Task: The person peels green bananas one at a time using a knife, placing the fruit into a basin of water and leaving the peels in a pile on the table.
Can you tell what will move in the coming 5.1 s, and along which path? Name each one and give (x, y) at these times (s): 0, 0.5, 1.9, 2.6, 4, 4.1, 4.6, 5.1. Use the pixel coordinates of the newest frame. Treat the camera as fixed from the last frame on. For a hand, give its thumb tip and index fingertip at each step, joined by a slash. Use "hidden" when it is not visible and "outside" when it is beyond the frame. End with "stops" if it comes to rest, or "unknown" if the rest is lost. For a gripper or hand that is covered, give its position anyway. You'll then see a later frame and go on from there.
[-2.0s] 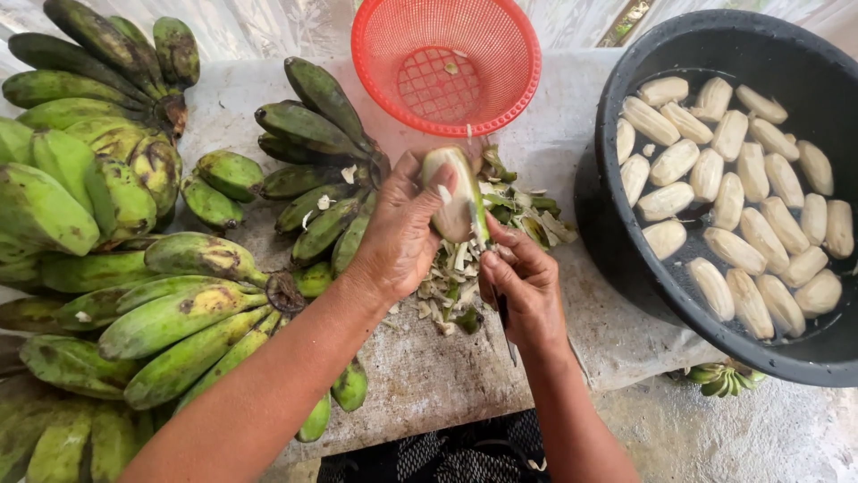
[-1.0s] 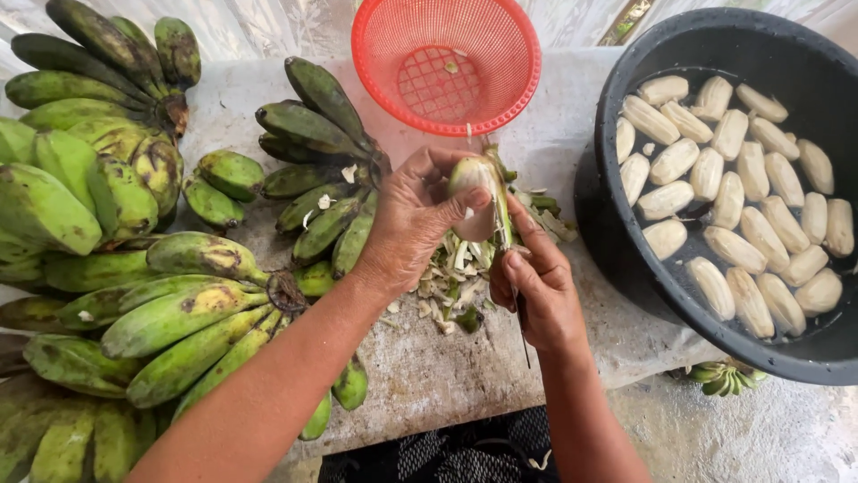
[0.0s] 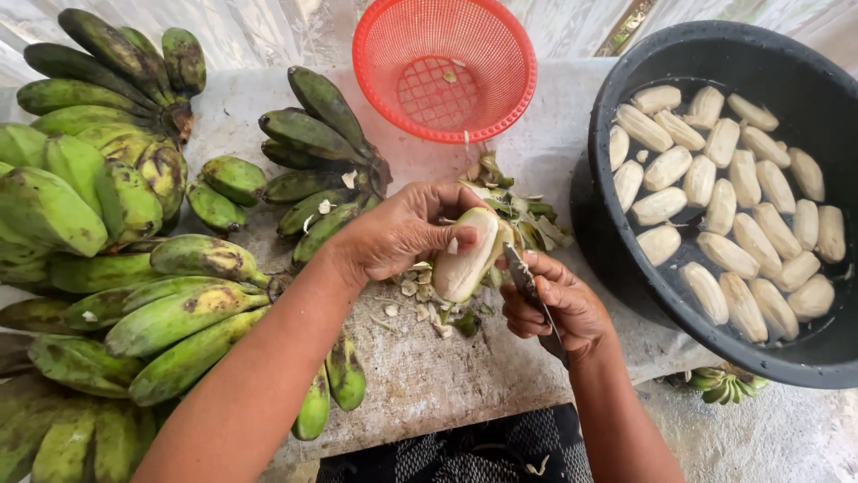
short green banana with pale flesh: (468, 254) (454, 196) (466, 203) (442, 224) (449, 194) (447, 194) (447, 190) (461, 194)
dark metal knife: (534, 298) (496, 309) (533, 282) (560, 275) (512, 282) (507, 295) (501, 281) (507, 294)
left hand: (471, 236)/(489, 218) (442, 174)/(453, 161) (493, 205)/(477, 178) (465, 188)/(468, 196) (439, 164)/(448, 156) (429, 162)/(443, 148) (426, 165)/(445, 160) (449, 173)/(464, 144)
right hand: (546, 285)/(508, 265) (490, 261)/(477, 249) (523, 249)/(505, 236) (577, 241)/(545, 209) (526, 238)/(491, 210) (508, 257)/(486, 213) (463, 277)/(480, 221) (490, 267)/(489, 214)

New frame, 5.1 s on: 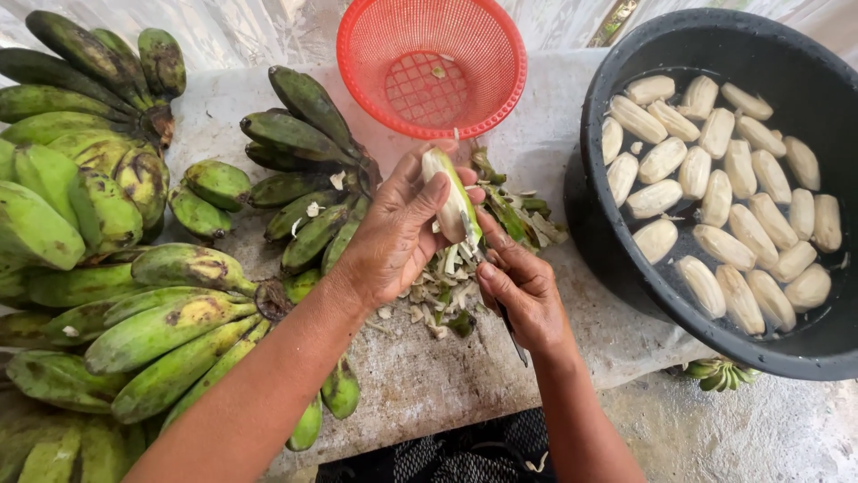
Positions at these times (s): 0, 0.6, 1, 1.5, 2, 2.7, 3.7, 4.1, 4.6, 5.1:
short green banana with pale flesh: (449, 196) (470, 203) (471, 201) (483, 209) (475, 215) (478, 231) (449, 191) (450, 188) (458, 181) (463, 188)
dark metal knife: (499, 295) (495, 281) (516, 283) (515, 291) (507, 283) (542, 275) (499, 274) (501, 268) (508, 270) (503, 287)
left hand: (436, 175)/(451, 145) (471, 206)/(478, 161) (481, 207)/(483, 156) (489, 225)/(491, 177) (500, 242)/(497, 183) (481, 226)/(502, 190) (425, 168)/(452, 162) (433, 173)/(455, 159) (442, 175)/(461, 138) (472, 199)/(479, 155)
right hand: (481, 269)/(479, 215) (526, 231)/(487, 232) (508, 257)/(533, 190) (508, 258)/(498, 199) (521, 254)/(498, 219) (558, 240)/(523, 235) (476, 276)/(493, 203) (487, 263)/(490, 218) (492, 269)/(502, 209) (501, 246)/(492, 201)

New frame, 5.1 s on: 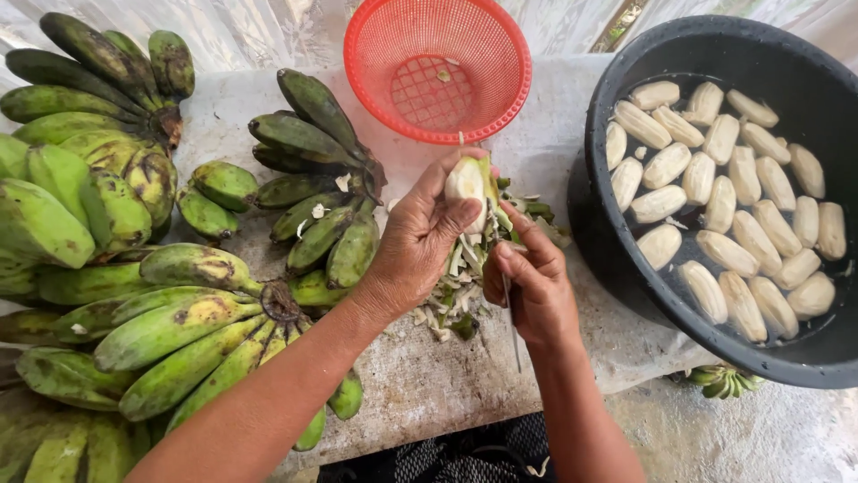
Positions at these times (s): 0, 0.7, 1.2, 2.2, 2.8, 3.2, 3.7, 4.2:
short green banana with pale flesh: (469, 192) (476, 213) (481, 211) (490, 226) (450, 162) (458, 185) (464, 192) (472, 196)
dark metal knife: (508, 291) (516, 291) (520, 287) (517, 294) (559, 265) (506, 270) (516, 289) (508, 282)
left hand: (478, 203)/(486, 160) (492, 231)/(495, 167) (481, 228)/(494, 180) (488, 242)/(496, 211) (454, 182)/(445, 140) (443, 179)/(447, 150) (459, 195)/(452, 154) (466, 200)/(468, 158)
right hand: (507, 250)/(498, 205) (507, 260)/(506, 211) (523, 260)/(502, 214) (530, 245)/(506, 239) (581, 224)/(548, 209) (485, 275)/(517, 194) (508, 257)/(504, 205) (498, 272)/(504, 211)

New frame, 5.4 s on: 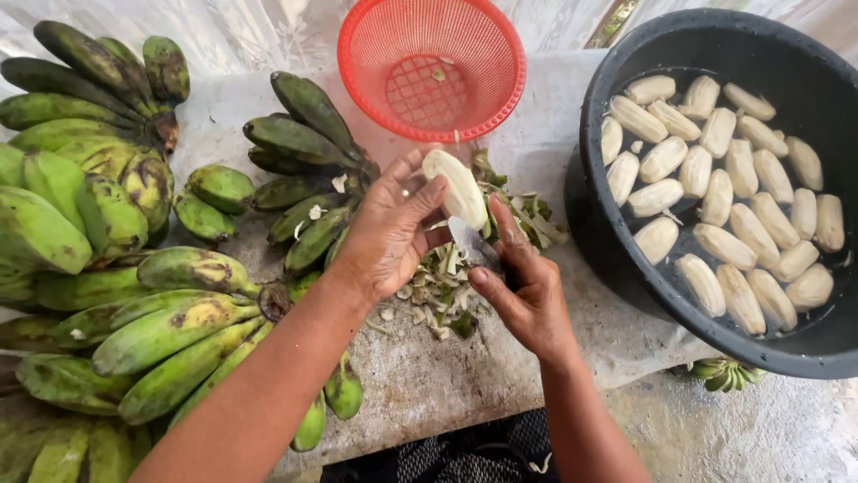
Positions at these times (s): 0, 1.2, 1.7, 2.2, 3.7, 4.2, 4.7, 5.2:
short green banana with pale flesh: (456, 189) (456, 201) (463, 208) (456, 201) (450, 209) (453, 218) stops
dark metal knife: (492, 266) (494, 279) (520, 262) (492, 276) (514, 256) (504, 271) (456, 272) (450, 275)
left hand: (439, 179)/(443, 146) (451, 189)/(453, 164) (453, 190)/(459, 169) (453, 188)/(454, 159) (440, 186)/(467, 175) (442, 190)/(470, 182) (448, 189)/(475, 178) (449, 193)/(468, 173)
right hand: (470, 273)/(498, 202) (477, 292)/(487, 224) (502, 271)/(498, 238) (476, 292)/(484, 240) (511, 220)/(503, 245) (499, 239)/(492, 264) (461, 272)/(463, 292) (457, 278)/(454, 290)

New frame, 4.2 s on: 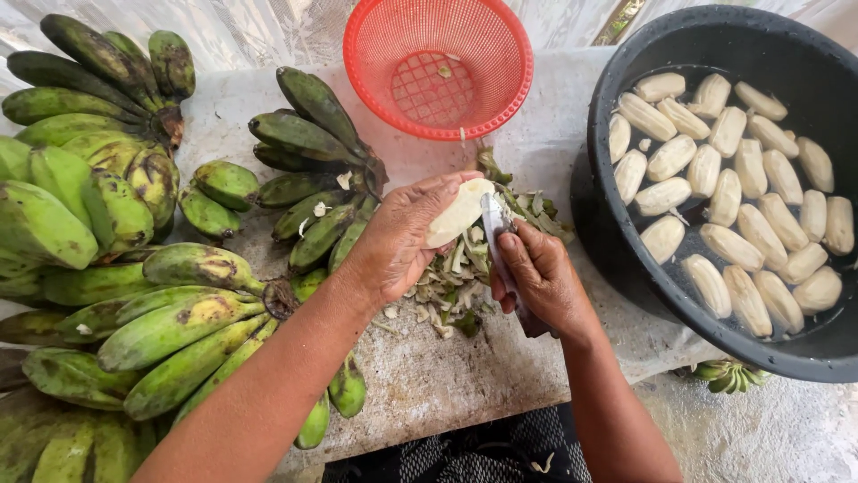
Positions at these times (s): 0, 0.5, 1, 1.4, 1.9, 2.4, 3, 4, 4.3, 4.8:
dark metal knife: (509, 266) (461, 267) (454, 269) (526, 253) (501, 270) (453, 269) (460, 269) (524, 249) (449, 270) (483, 253)
left hand: (448, 184)/(476, 176) (453, 183)/(481, 172) (455, 187)/(473, 167) (457, 191)/(482, 176) (450, 184)/(478, 169) (453, 188)/(478, 171) (448, 178)/(481, 169) (453, 194)/(480, 179) (450, 194)/(479, 174) (459, 203)/(475, 175)
right hand: (504, 233)/(497, 258) (466, 267)/(468, 287) (462, 273)/(458, 285) (522, 213)/(513, 240) (493, 239)/(477, 254) (458, 272)/(462, 288) (464, 271)/(462, 289) (516, 206)/(509, 238) (451, 276)/(461, 288) (483, 245)/(468, 260)

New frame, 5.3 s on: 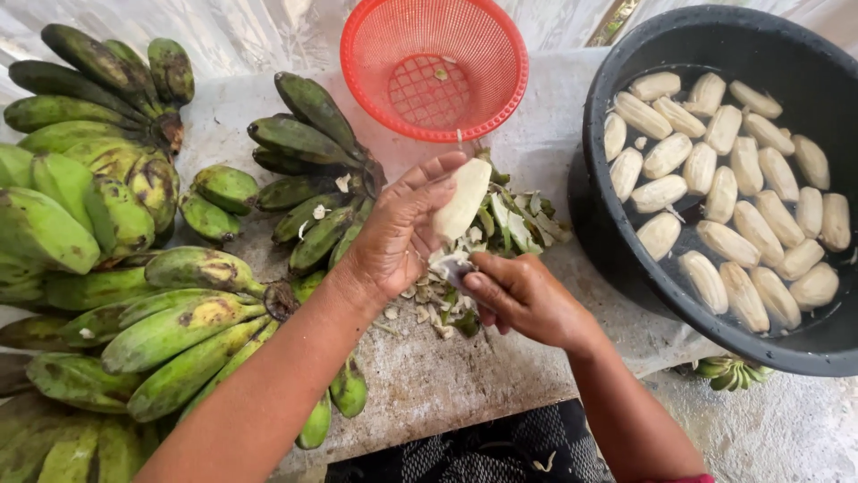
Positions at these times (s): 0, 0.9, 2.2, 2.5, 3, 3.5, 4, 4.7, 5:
short green banana with pale flesh: (460, 200) (449, 210) (483, 225) (457, 195) (488, 222) (472, 218) (475, 221) (505, 242) (694, 159)
dark metal knife: (461, 275) (464, 255) (496, 311) (530, 293) (540, 253) (516, 284) (525, 279) (564, 262) (723, 237)
left hand: (446, 184)/(462, 162) (444, 179)/(468, 165) (489, 244)/(505, 185) (466, 221)/(467, 160) (497, 252)/(503, 188) (485, 239)/(489, 192) (484, 247)/(493, 207) (522, 275)/(502, 221) (367, 120)/(311, 80)
right hand: (472, 279)/(474, 296) (463, 257)/(461, 280) (483, 269)/(471, 221) (500, 271)/(479, 237) (520, 229)/(516, 204) (515, 242)/(492, 266) (520, 239)/(498, 265) (548, 242)/(542, 224) (728, 192)/(726, 192)

